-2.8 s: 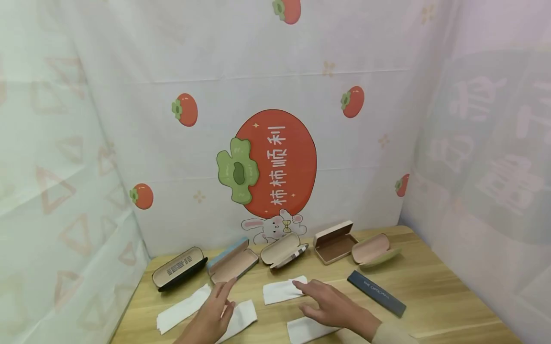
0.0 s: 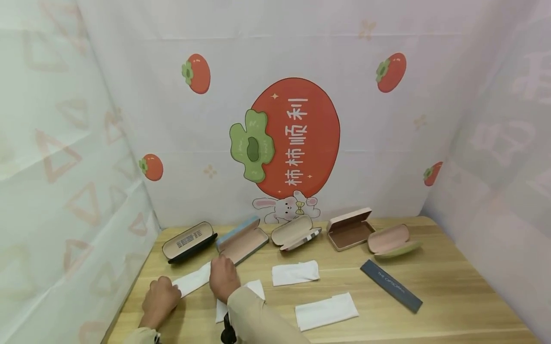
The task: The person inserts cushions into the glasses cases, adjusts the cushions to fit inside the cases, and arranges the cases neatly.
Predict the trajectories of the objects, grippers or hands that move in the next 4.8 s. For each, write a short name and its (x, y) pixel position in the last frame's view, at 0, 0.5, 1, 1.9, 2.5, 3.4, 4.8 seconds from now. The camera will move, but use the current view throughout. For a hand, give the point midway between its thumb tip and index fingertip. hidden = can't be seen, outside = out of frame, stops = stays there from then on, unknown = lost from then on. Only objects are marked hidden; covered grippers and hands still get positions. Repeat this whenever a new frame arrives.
white folded cloth: (193, 280) (193, 282) (194, 276) (188, 239) (187, 236) (187, 243) (187, 248)
left hand: (171, 293) (169, 295) (170, 286) (164, 255) (164, 248) (164, 257) (157, 258)
right hand: (215, 271) (216, 275) (219, 263) (208, 227) (208, 222) (207, 233) (209, 225)

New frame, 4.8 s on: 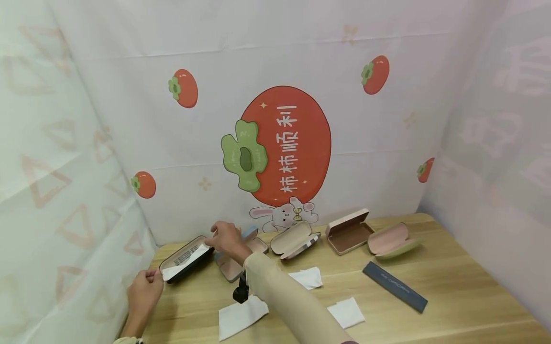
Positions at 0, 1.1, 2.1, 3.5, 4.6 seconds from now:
white folded cloth: (242, 317) (242, 317) (243, 315) (243, 310) (244, 290)
left hand: (155, 276) (212, 314) (223, 321) (219, 317) (221, 297)
right hand: (206, 237) (251, 293) (262, 301) (261, 300) (261, 277)

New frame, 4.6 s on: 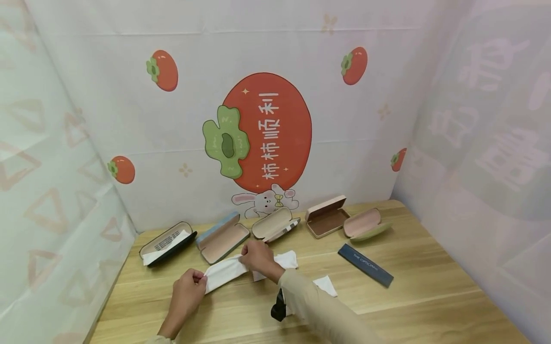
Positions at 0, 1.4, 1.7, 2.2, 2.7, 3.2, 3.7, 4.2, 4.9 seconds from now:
white folded cloth: (226, 273) (225, 237) stops
left hand: (202, 281) (207, 250) (208, 252) (209, 253) (209, 256) (199, 266) (166, 260) (139, 253) (151, 244)
right hand: (242, 261) (238, 227) (237, 228) (239, 229) (240, 230) (239, 227) (221, 219) (182, 233) (172, 246)

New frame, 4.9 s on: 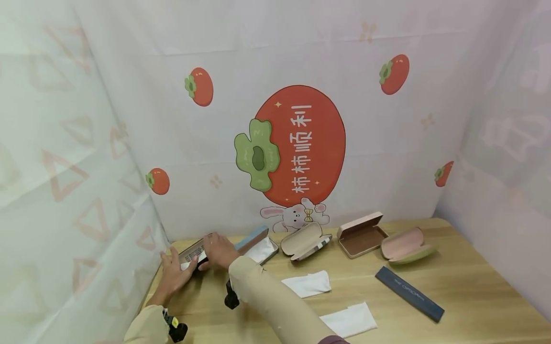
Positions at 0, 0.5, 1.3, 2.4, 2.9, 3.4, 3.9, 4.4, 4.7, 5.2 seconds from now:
white folded cloth: (307, 285) (307, 285) (307, 285) (307, 285) (307, 285) (307, 285) (307, 285) (307, 285) (307, 285) (322, 297)
black glasses case: (194, 256) (194, 258) (192, 260) (199, 275) stops
left hand: (182, 254) (184, 260) (184, 269) (181, 268) (193, 270) (217, 280) (249, 289) (268, 282) (274, 285) (284, 286)
right hand: (202, 257) (203, 254) (205, 257) (204, 259) (213, 246) (246, 246) (286, 259) (325, 271) (334, 274) (328, 282)

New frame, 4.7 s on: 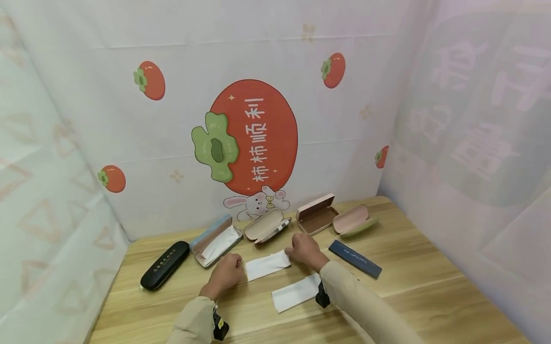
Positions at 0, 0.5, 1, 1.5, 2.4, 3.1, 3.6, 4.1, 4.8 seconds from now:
white folded cloth: (268, 265) (269, 264) (269, 264) (268, 265) (268, 244) (266, 223) (268, 223) (269, 227) (270, 228)
left hand: (238, 269) (249, 269) (251, 269) (251, 269) (251, 250) (249, 231) (255, 234) (258, 239) (260, 240)
right hand: (292, 252) (288, 259) (288, 259) (288, 260) (287, 237) (282, 211) (281, 213) stops

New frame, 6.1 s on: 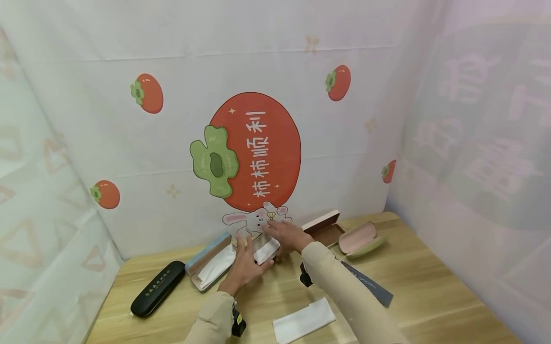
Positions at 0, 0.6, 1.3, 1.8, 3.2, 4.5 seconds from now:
left hand: (260, 249) (258, 251) (259, 261) (261, 260) (258, 270) (276, 330)
right hand: (269, 245) (266, 246) (269, 250) (274, 258) (280, 256) (327, 310)

